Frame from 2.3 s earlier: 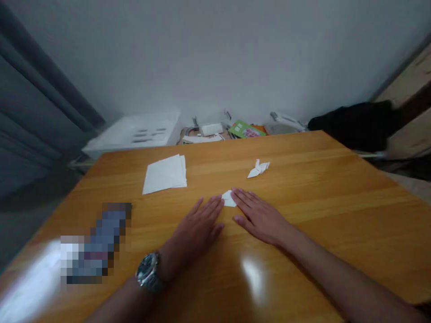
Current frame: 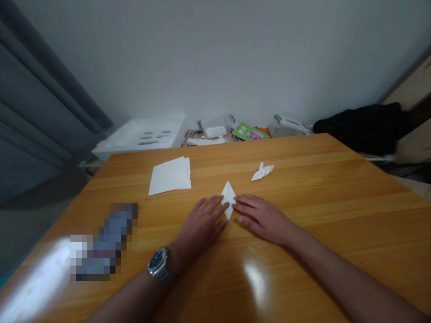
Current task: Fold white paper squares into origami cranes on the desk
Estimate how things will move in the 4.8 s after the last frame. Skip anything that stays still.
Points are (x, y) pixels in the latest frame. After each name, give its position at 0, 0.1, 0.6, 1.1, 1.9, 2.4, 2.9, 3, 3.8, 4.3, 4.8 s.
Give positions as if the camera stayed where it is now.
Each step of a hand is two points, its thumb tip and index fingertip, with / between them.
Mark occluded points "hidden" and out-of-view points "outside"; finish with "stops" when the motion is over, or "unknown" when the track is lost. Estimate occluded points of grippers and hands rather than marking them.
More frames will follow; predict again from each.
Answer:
partly folded white paper: (228, 199) (229, 200) (230, 206) (233, 205) (232, 207) (232, 210) (231, 211) (232, 211) (232, 211) (233, 210) (234, 207)
left hand: (225, 221)/(229, 205) (225, 221)/(230, 206) (222, 220)/(229, 210) (225, 221)/(231, 211) (229, 223)/(235, 212) (232, 218)/(232, 216) (230, 216)/(231, 216) (230, 216)/(230, 216) (228, 212)/(229, 209) (231, 216)/(232, 215) (229, 220)/(235, 213)
right hand: (240, 220)/(232, 207) (241, 218)/(233, 205) (240, 217)/(233, 203) (242, 216)/(235, 205) (239, 214)/(235, 213) (238, 216)/(236, 219) (237, 215)/(236, 217) (237, 214)/(236, 217) (236, 211)/(235, 212) (237, 210)/(235, 211) (238, 207)/(236, 206)

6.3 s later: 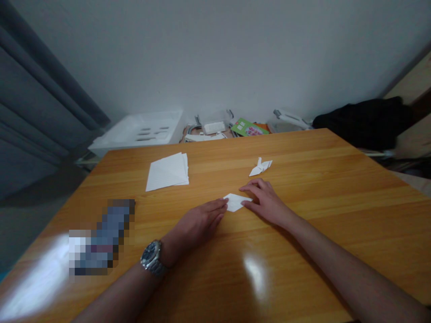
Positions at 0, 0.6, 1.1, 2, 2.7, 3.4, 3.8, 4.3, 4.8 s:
left hand: (222, 216)/(230, 208) (221, 215)/(229, 210) (221, 216)/(225, 209) (229, 221)/(232, 204) (226, 218)/(228, 205) (227, 219)/(233, 209) (231, 218)/(233, 210) (230, 212)/(231, 211) (228, 209)/(227, 209)
right hand: (243, 201)/(240, 190) (243, 202)/(236, 195) (243, 202)/(236, 199) (240, 213)/(230, 205) (242, 212)/(233, 208) (237, 210)/(234, 209) (236, 211)/(235, 212) (236, 210)/(236, 213) (235, 207)/(235, 209)

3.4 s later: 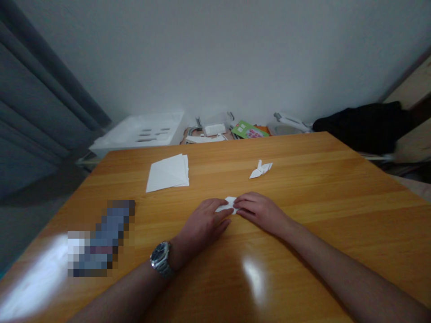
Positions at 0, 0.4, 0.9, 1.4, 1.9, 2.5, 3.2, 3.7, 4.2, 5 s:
left hand: (228, 221)/(234, 211) (231, 220)/(233, 212) (230, 214)/(231, 214) (228, 211)/(227, 211) (228, 209)/(230, 205) (230, 216)/(236, 210) (228, 218)/(237, 209) (224, 216)/(233, 205) (219, 217)/(227, 209) (224, 217)/(227, 209)

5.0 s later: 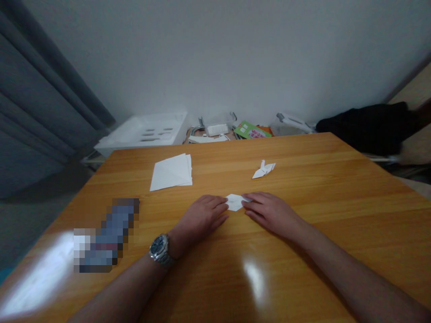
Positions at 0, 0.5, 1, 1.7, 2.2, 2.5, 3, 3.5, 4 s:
left hand: (227, 217)/(229, 208) (228, 215)/(230, 207) (228, 215)/(231, 209) (229, 215)/(231, 209) (226, 209)/(228, 208) (227, 209)/(230, 203) (231, 218)/(236, 211) (233, 224)/(239, 208) (232, 222)/(238, 204)
right hand: (248, 212)/(242, 206) (245, 213)/(239, 210) (243, 212)/(238, 212) (242, 212)/(238, 212) (240, 213)/(236, 210) (242, 209)/(240, 210) (245, 203)/(244, 206) (245, 202)/(241, 198) (243, 207)/(236, 205)

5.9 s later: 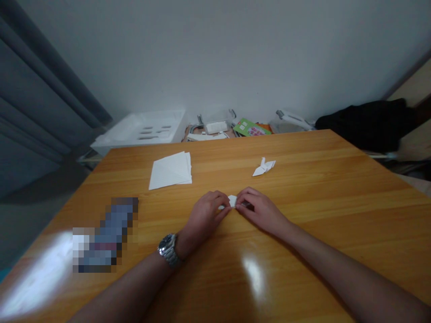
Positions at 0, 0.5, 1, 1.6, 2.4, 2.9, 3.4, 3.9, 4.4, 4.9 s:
left hand: (230, 208)/(230, 208) (230, 208)/(232, 208) (230, 207)/(231, 205) (229, 207)/(230, 206) (228, 210)/(233, 204) (226, 213)/(235, 204) (225, 213)/(233, 205) stops
right hand: (238, 206)/(237, 208) (238, 207)/(237, 209) (238, 205)/(236, 207) (237, 209)/(235, 207) (243, 211)/(235, 204) (243, 211)/(233, 204) (242, 213)/(233, 205) (244, 213)/(233, 204) (251, 210)/(239, 202) (251, 211)/(240, 203)

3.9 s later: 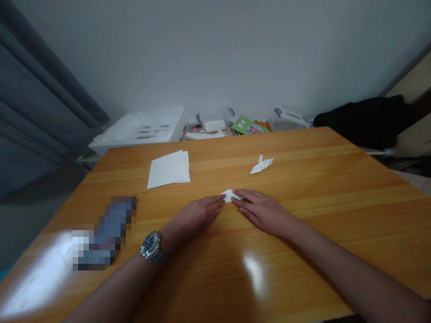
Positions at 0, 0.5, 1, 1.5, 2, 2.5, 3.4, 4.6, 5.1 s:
left hand: (220, 212)/(229, 205) (222, 212)/(230, 203) (221, 212)/(228, 205) (230, 221)/(235, 206) (229, 218)/(232, 198) (228, 214)/(230, 197) (229, 216)/(232, 205) (229, 208)/(230, 207) (228, 205)/(227, 206)
right hand: (242, 210)/(231, 202) (249, 208)/(237, 200) (248, 209)/(238, 200) (246, 206)/(238, 198) (243, 211)/(234, 206) (244, 207)/(234, 200) (240, 211)/(234, 207) (236, 207)/(232, 206) (234, 205)/(233, 205)

